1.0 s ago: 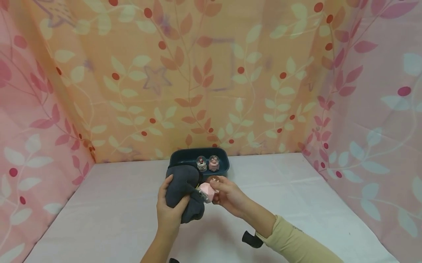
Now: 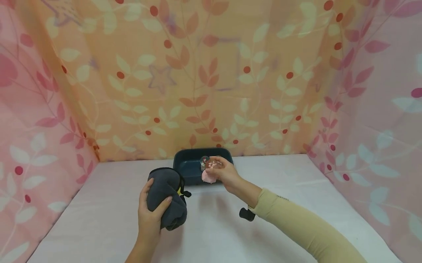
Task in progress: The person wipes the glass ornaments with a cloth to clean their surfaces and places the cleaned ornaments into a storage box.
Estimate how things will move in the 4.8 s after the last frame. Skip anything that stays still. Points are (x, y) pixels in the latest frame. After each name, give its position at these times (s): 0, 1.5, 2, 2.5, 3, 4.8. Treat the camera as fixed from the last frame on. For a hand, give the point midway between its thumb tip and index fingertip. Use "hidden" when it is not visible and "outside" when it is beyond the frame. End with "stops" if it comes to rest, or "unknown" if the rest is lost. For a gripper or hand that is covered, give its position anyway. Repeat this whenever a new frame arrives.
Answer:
dark gray and yellow cleaning cloth: (167, 198) (160, 200) (159, 200) (163, 204) (172, 210) (168, 222)
glass globe ornament with pink base: (211, 172) (188, 165) stops
right hand: (206, 164) (185, 164) (186, 162) (188, 157) (207, 154) unknown

